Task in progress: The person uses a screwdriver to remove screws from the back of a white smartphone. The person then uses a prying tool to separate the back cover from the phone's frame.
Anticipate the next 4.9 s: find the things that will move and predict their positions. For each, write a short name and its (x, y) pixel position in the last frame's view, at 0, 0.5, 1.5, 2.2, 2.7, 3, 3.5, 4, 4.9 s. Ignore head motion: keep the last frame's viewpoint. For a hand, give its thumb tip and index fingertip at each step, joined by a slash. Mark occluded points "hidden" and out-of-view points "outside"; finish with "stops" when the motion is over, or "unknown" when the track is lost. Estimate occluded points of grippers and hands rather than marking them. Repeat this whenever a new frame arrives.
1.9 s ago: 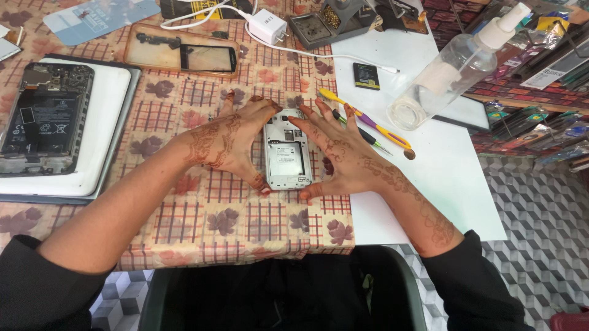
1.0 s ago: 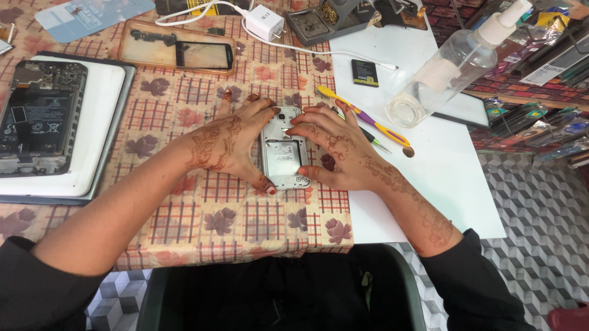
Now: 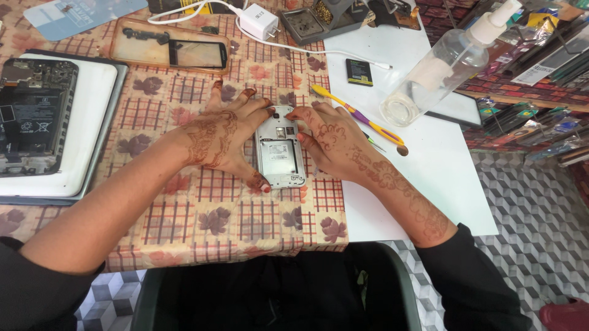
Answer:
white smartphone with exposed back: (280, 146) (282, 160) (288, 159) (288, 152) (290, 123) (291, 128) (285, 151) (281, 155) (281, 155)
black and green precision screwdriver: (365, 136) (365, 136) (365, 136) (365, 136) (365, 136) (365, 136) (365, 136) (353, 122) (358, 92)
left hand: (257, 197)/(267, 110) (257, 172)/(248, 135) (269, 163)/(271, 116) (262, 141)/(265, 124) (256, 112)/(256, 108) (260, 117)/(256, 110) (263, 140)/(261, 125) (260, 129)/(256, 118) (202, 116)/(204, 107)
right hand: (299, 137)/(291, 117) (293, 173)/(296, 113) (298, 161)/(297, 117) (302, 158)/(303, 126) (321, 129)/(325, 101) (322, 133)/(333, 107) (350, 93)/(354, 96) (341, 126)/(344, 115) (342, 108)/(370, 66)

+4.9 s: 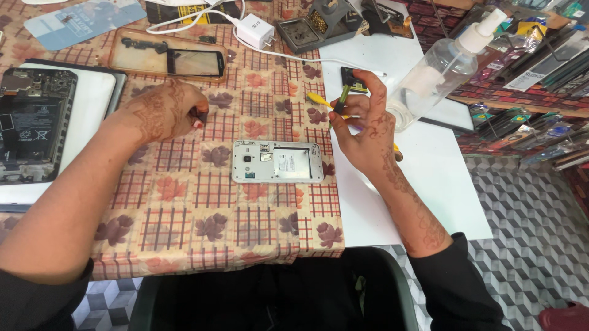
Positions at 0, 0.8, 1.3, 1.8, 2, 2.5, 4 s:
black and green precision screwdriver: (341, 101) (300, 125) (293, 123) (291, 122) (290, 123) (290, 123) (308, 118)
left hand: (197, 123)/(198, 115) (230, 127)/(243, 120) (235, 128)/(240, 121) (235, 128)/(241, 122) (235, 128)/(240, 122) (233, 128)/(238, 121) (238, 171)/(241, 129)
right hand: (334, 115)/(360, 74) (302, 132)/(321, 120) (295, 128)/(313, 117) (292, 129)/(313, 116) (290, 130)/(311, 118) (293, 131)/(311, 118) (310, 125)/(331, 90)

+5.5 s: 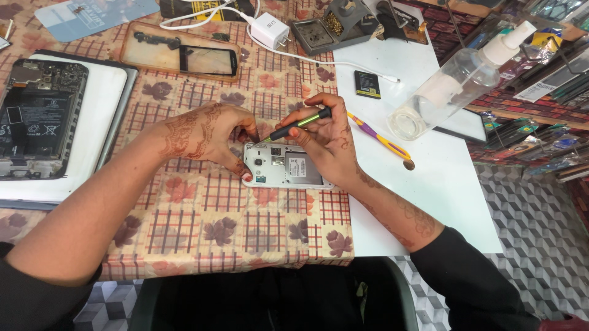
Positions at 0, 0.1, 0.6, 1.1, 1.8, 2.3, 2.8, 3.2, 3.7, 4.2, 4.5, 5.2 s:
black and green precision screwdriver: (296, 125) (296, 125) (279, 122) (262, 118) (260, 122) (264, 118) (256, 120) (257, 122) (261, 118) (265, 116) (293, 96) (290, 99)
left hand: (244, 186)/(244, 144) (244, 186)/(245, 144) (248, 185)/(247, 143) (243, 183)/(244, 145) (237, 183)/(237, 146) (239, 184)/(247, 141) (238, 182)/(241, 142) (237, 183)/(242, 143) (240, 184)/(247, 140) (236, 180)/(239, 142) (236, 152)/(233, 122) (232, 133)/(247, 121)
right hand: (295, 131)/(307, 104) (293, 131)/(308, 104) (275, 133)/(277, 112) (255, 137)/(272, 93) (248, 146)/(266, 100) (262, 138)/(277, 102) (253, 138)/(264, 99) (250, 147)/(267, 100) (258, 136)/(273, 98) (253, 133)/(281, 85) (282, 105)/(318, 70) (280, 107)/(315, 69)

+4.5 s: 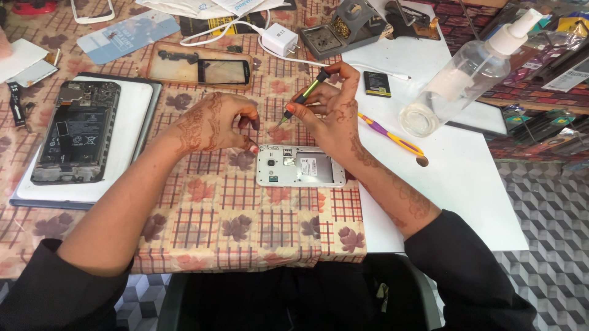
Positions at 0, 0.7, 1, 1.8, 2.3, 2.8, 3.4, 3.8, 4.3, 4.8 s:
black and green precision screwdriver: (303, 97) (300, 99) (302, 106) (299, 131) (299, 131) (297, 142) (312, 158) stops
left hand: (252, 153)/(248, 126) (248, 135)/(261, 123) (251, 138)/(264, 128) (266, 165)/(271, 143) (266, 165)/(271, 145) (263, 169)/(271, 146) (264, 173)/(273, 149) (261, 189)/(284, 148) (260, 193)/(286, 154) (262, 195)/(286, 155)
right hand: (292, 106)/(326, 69) (290, 108)/(322, 69) (294, 113)/(318, 71) (292, 133)/(304, 90) (293, 133)/(304, 92) (294, 154)/(298, 113) (313, 176)/(330, 147) (312, 170)/(330, 143) (310, 166)/(327, 136) (305, 187)/(329, 140)

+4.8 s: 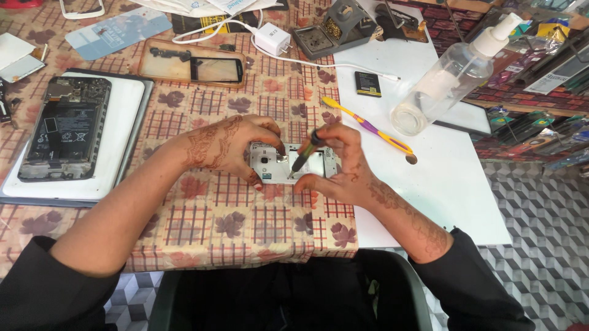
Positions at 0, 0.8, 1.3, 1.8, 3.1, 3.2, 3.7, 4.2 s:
left hand: (256, 193)/(280, 152) (265, 191)/(283, 170) (269, 186)/(281, 177) (269, 188)/(281, 178) (271, 187)/(278, 178) (272, 188)/(278, 179) (271, 187)/(284, 179) (269, 191)/(283, 174)
right hand: (299, 184)/(323, 138) (304, 179)/(322, 156) (305, 174)/(322, 148) (296, 176)/(320, 145) (306, 173)/(329, 138) (307, 172)/(330, 135) (304, 174)/(324, 141) (301, 175)/(321, 142)

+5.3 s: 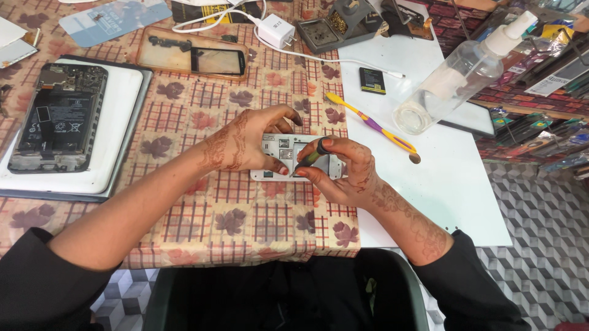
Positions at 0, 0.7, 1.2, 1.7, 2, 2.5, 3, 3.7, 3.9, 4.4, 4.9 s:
black and green precision screwdriver: (311, 158) (309, 164) (306, 174) (308, 162) (310, 160) (311, 155) (312, 156) (313, 154) (310, 152) (310, 150) (318, 141)
left hand: (283, 176)/(298, 123) (283, 171)/(297, 138) (285, 174)/(298, 141) (283, 174)/(293, 141) (283, 174)/(290, 140) (284, 175)/(287, 135) (262, 188)/(288, 157) (262, 188)/(289, 171) (261, 189)/(288, 172) (271, 185)/(274, 173) (272, 186)/(277, 176)
right hand: (301, 174)/(323, 144) (304, 178)/(316, 156) (297, 195)/(316, 169) (306, 178)/(319, 150) (305, 196)/(324, 146) (311, 176)/(330, 143) (308, 181)/(334, 144) (307, 171)/(330, 139) (309, 174)/(333, 137) (303, 172)/(331, 133) (306, 153)/(344, 113)

